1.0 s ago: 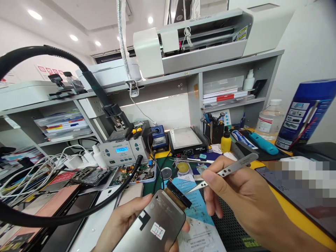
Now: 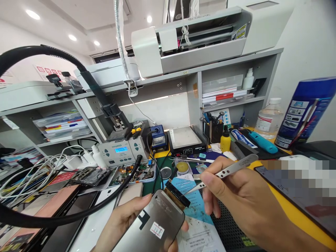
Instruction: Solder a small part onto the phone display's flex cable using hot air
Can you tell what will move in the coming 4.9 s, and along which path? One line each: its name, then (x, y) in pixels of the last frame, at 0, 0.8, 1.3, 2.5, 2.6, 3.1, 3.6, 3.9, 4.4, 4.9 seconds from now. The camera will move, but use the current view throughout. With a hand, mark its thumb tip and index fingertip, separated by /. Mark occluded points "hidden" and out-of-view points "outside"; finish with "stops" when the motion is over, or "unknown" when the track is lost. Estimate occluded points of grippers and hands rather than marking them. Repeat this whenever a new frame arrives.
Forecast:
metal tweezers: (223, 174) (222, 175) (224, 174) (225, 178) (225, 179) (234, 188) (230, 181) stops
left hand: (153, 192)/(181, 218) (153, 193)/(180, 218) (153, 194)/(180, 215) (154, 195)/(181, 220) (154, 194)/(181, 218) (154, 191)/(183, 221) (155, 193)/(184, 219) (153, 194)/(181, 212) (152, 195)/(180, 208) (154, 196)/(184, 205)
right hand: (201, 173)/(205, 189) (202, 173)/(206, 191) (203, 172)/(207, 189) (201, 179)/(206, 196) (202, 182)/(207, 199) (205, 188)/(208, 205) (205, 179)/(209, 199) (204, 183)/(207, 198) (204, 181)/(208, 201) (203, 180)/(205, 201)

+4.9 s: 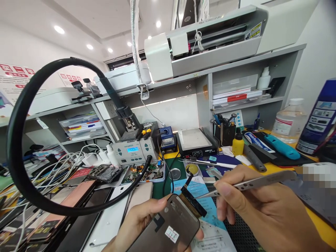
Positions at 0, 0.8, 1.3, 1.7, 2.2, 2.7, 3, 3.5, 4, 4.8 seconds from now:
phone display with flex cable: (165, 231) (167, 222) (168, 220) (168, 218) (169, 216) (169, 217) (169, 217) (172, 220) (176, 221) (179, 218)
metal tweezers: (246, 185) (229, 172) (217, 186) (220, 183) (226, 185) (222, 177) (223, 176) (229, 179) (233, 177) (237, 180)
left hand: (167, 196)/(195, 206) (175, 246)/(173, 197) unknown
right hand: (216, 183)/(219, 204) (214, 165)/(224, 181) (204, 174)/(218, 202) (206, 183)/(215, 194) (207, 187)/(214, 194) (206, 173)/(212, 188) (208, 171)/(213, 189) (209, 179)/(216, 192) (213, 173)/(220, 191) (215, 182)/(219, 194)

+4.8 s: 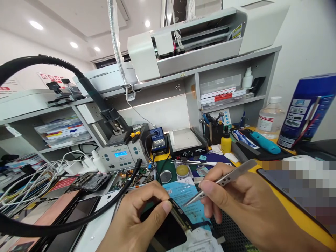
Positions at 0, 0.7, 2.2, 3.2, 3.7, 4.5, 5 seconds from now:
phone display with flex cable: (164, 228) (163, 226) (162, 230) (152, 237) (155, 242) (171, 232) (172, 231)
metal tweezers: (220, 182) (227, 189) (225, 190) (225, 185) (222, 188) (209, 178) (207, 177)
left hand: (171, 199)/(169, 215) (168, 198)/(166, 213) (168, 200)/(165, 215) (162, 217)/(168, 223) (165, 227)/(175, 228) (187, 207)/(191, 211) (183, 207)/(189, 207)
right hand: (199, 186)/(204, 197) (202, 190)/(206, 209) (202, 190)/(202, 200) (207, 181)/(213, 202) (205, 184)/(211, 203) (196, 163)/(203, 198) (194, 163)/(203, 194)

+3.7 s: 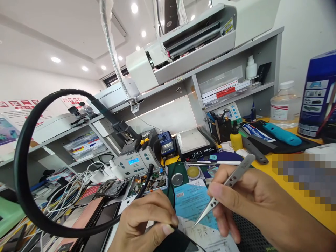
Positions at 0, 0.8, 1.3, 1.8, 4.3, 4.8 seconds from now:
phone display with flex cable: (171, 242) (187, 233) (188, 233) (186, 235) (177, 236) (177, 236)
metal tweezers: (225, 189) (214, 179) (213, 178) (212, 181) hidden (203, 169)
left hand: (174, 227)/(183, 228) (197, 209)/(202, 213) (194, 209)/(200, 209) (186, 203)/(190, 213) unknown
right hand: (206, 186)/(216, 203) (200, 166)/(210, 199) (198, 166)/(211, 195) (196, 170)/(210, 196) unknown

